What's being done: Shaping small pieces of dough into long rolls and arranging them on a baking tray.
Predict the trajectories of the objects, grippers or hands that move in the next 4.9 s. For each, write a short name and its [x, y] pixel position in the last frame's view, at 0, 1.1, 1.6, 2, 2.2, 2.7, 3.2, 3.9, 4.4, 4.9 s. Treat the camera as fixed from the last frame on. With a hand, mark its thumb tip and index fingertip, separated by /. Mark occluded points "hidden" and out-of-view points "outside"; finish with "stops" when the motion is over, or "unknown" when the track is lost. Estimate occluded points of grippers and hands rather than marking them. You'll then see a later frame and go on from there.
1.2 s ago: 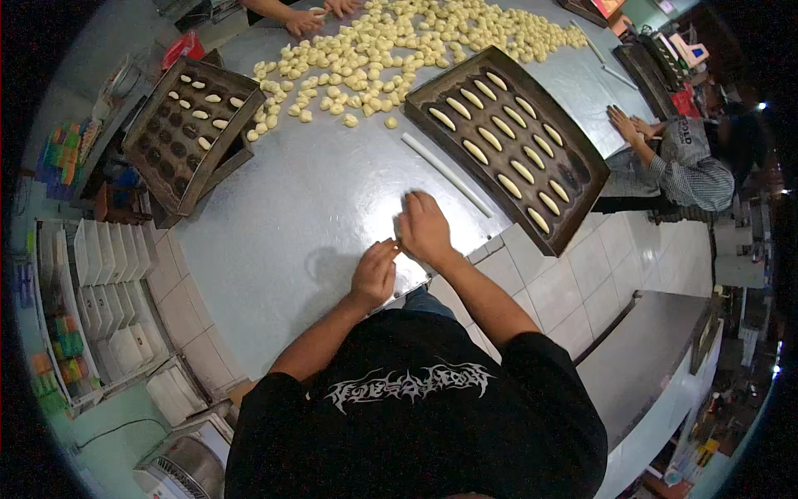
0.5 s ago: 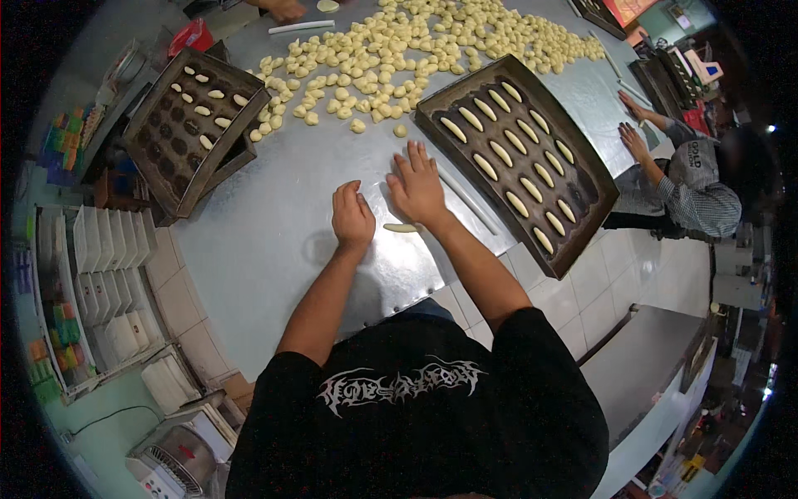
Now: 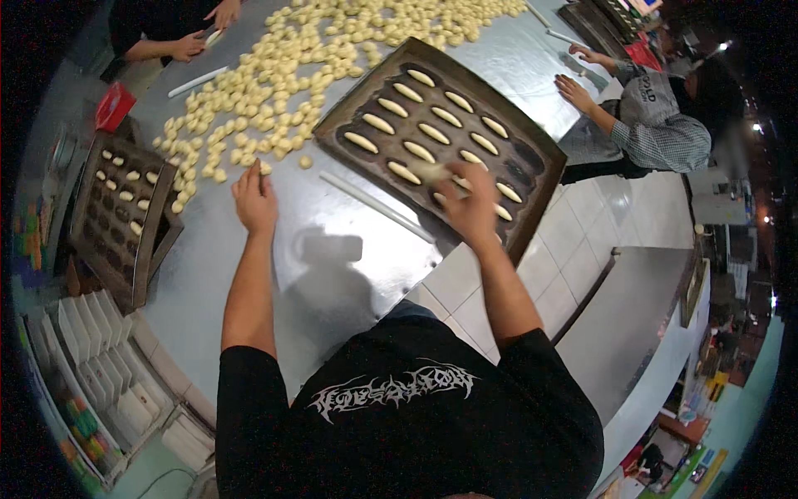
white rolling pin: [377, 206] [377, 206] [357, 287] [340, 250] [348, 278] [373, 197] stops
pale dough roll: [454, 178] hidden [521, 175] [521, 175] [521, 175] [521, 175] [521, 175] [521, 175] [521, 175] [513, 173]
pale dough piece: [264, 167] [302, 285] [337, 294] [334, 278] [333, 281] hidden hidden [329, 268] [563, 137] [522, 150]
left hand: [266, 178]/[258, 160] [302, 284]/[297, 272] [335, 301]/[335, 282] [319, 236]/[305, 204] [334, 282]/[316, 250] [343, 283]/[330, 249] [317, 328]/[311, 307] [315, 319]/[305, 301] [311, 317]/[304, 300] [309, 320]/[300, 304]
right hand: [443, 184]/[452, 169] [482, 196]/[488, 182] [368, 292]/[360, 280] [346, 228]/[347, 193] [360, 276]/[360, 248] [350, 273]/[342, 248] [319, 295]/[320, 255] [347, 253]/[347, 244] [548, 142]/[555, 139] [524, 155]/[525, 148]

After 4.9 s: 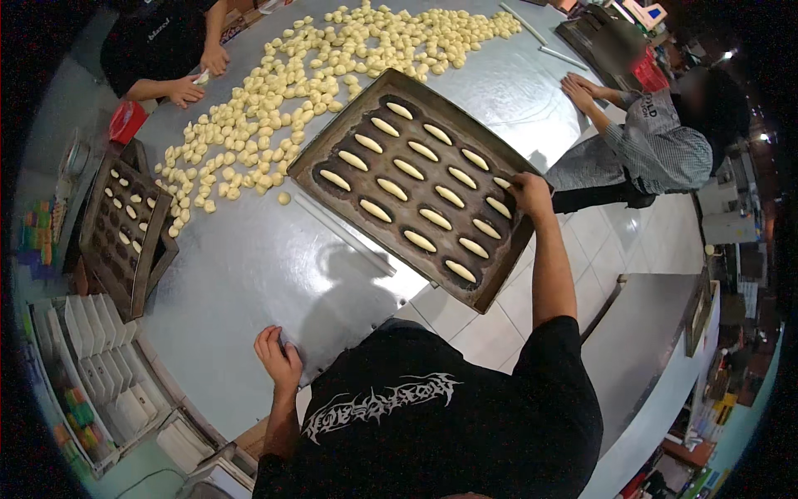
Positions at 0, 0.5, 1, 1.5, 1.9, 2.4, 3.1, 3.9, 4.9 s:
dark metal baking tray: [418, 182] [422, 182] [436, 212] [464, 307] [515, 358] [575, 389] [617, 373] [672, 298] [684, 197]
white rolling pin: [345, 233] [345, 233] [313, 256] [306, 257] [341, 254] [481, 322] [525, 292] [561, 288] [651, 167]
pale dough roll: [499, 207] [501, 207] [498, 255] [501, 365] [532, 413] [571, 435] [614, 418] [679, 337] [698, 229]
pale dough piece: [504, 183] [512, 189] [515, 245] [523, 366] [553, 416] [591, 440] [633, 420] [692, 334] [706, 223]
left hand: [286, 346]/[278, 330] [356, 289]/[359, 270] [340, 308]/[340, 302] [314, 310]/[318, 297] [337, 311]/[338, 288] [474, 354]/[470, 346] [529, 304]/[521, 298] [571, 296]/[562, 292] [662, 192]/[660, 195]
right hand: [510, 188]/[512, 180] [524, 202]/[544, 187] [486, 300]/[494, 284] [481, 403]/[488, 390] [515, 447]/[521, 435] [562, 457]/[566, 452] [612, 433]/[613, 431] [680, 355]/[679, 350] [703, 245]/[700, 240]

